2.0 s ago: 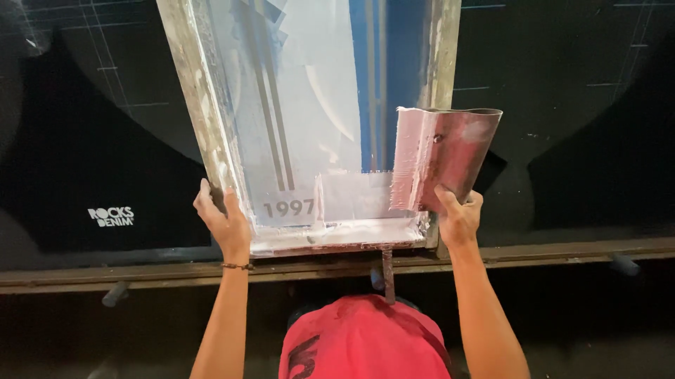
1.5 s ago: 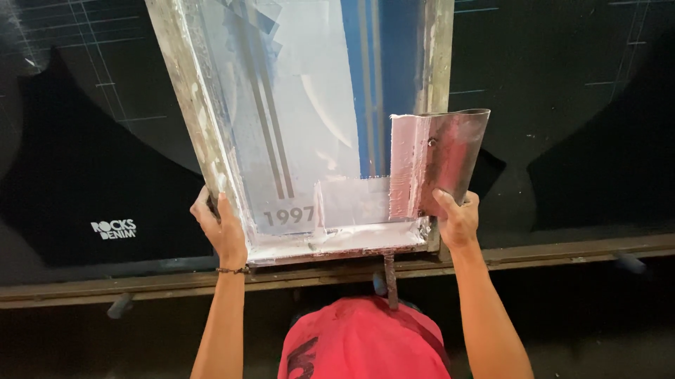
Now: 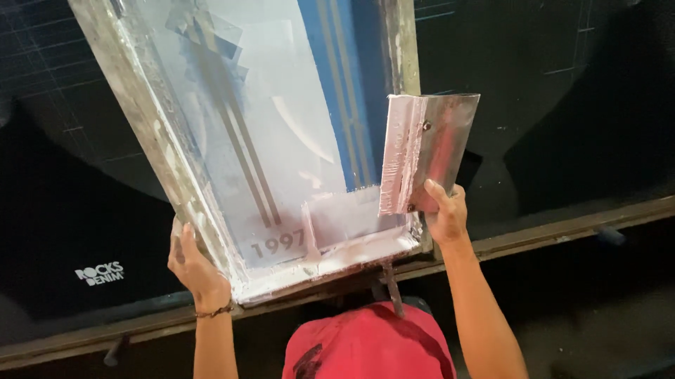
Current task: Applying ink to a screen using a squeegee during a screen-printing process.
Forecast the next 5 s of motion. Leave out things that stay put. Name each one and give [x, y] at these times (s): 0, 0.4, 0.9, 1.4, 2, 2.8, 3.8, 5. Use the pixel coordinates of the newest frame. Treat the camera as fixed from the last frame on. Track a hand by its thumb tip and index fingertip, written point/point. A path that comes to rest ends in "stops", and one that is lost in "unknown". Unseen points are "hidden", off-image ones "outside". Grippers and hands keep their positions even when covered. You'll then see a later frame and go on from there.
screen-printing frame: [280, 132] [274, 131] [281, 137] [279, 146] [281, 150] [290, 154] [289, 152] [295, 163]
metal squeegee: [425, 153] [416, 155] [424, 155] [417, 156] [422, 149] [426, 156] [418, 159] [411, 150]
left hand: [196, 210]/[176, 211] [185, 227]/[185, 206] [181, 210]/[171, 198] [183, 200]/[171, 201] [179, 207]/[165, 198] [193, 219]/[188, 197] [189, 223]/[183, 205] [193, 214]/[176, 203]
right hand: [422, 174]/[428, 191] [427, 186]/[427, 190] [421, 179]/[422, 191] [411, 182]/[415, 198] [423, 188]/[417, 175] [419, 184]/[421, 192] [416, 190]/[423, 203] [409, 180]/[415, 189]

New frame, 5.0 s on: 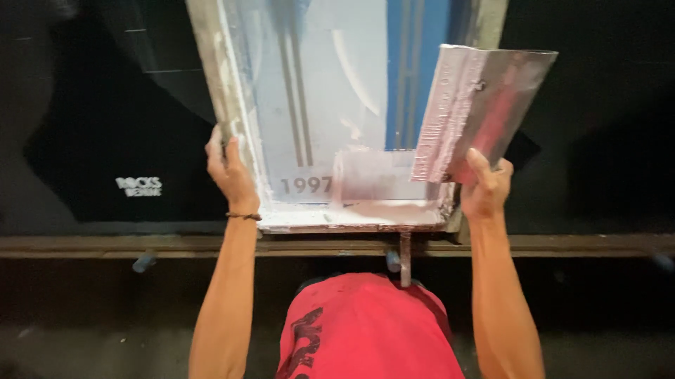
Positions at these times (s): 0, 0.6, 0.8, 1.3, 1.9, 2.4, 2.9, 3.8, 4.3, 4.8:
metal squeegee: [480, 114] [478, 121] [474, 126] [379, 208] [385, 211] [385, 195] [387, 205] [386, 212] [388, 201] [385, 220]
left hand: [238, 139]/[223, 124] [237, 140]/[222, 122] [241, 141]/[224, 125] [354, 208]/[348, 179] [353, 215]/[347, 201] [355, 199]/[346, 188] [341, 224]/[345, 210] [334, 226]/[346, 220] [338, 207]/[345, 204] [336, 232]/[344, 227]
right hand: [468, 147]/[472, 158] [468, 153]/[475, 172] [465, 157]/[474, 175] [405, 209]/[423, 209] [427, 201]/[432, 205] [413, 194]/[435, 195] [426, 207]/[420, 202] [419, 211]/[417, 211] [423, 201]/[421, 201] [413, 218]/[415, 219]

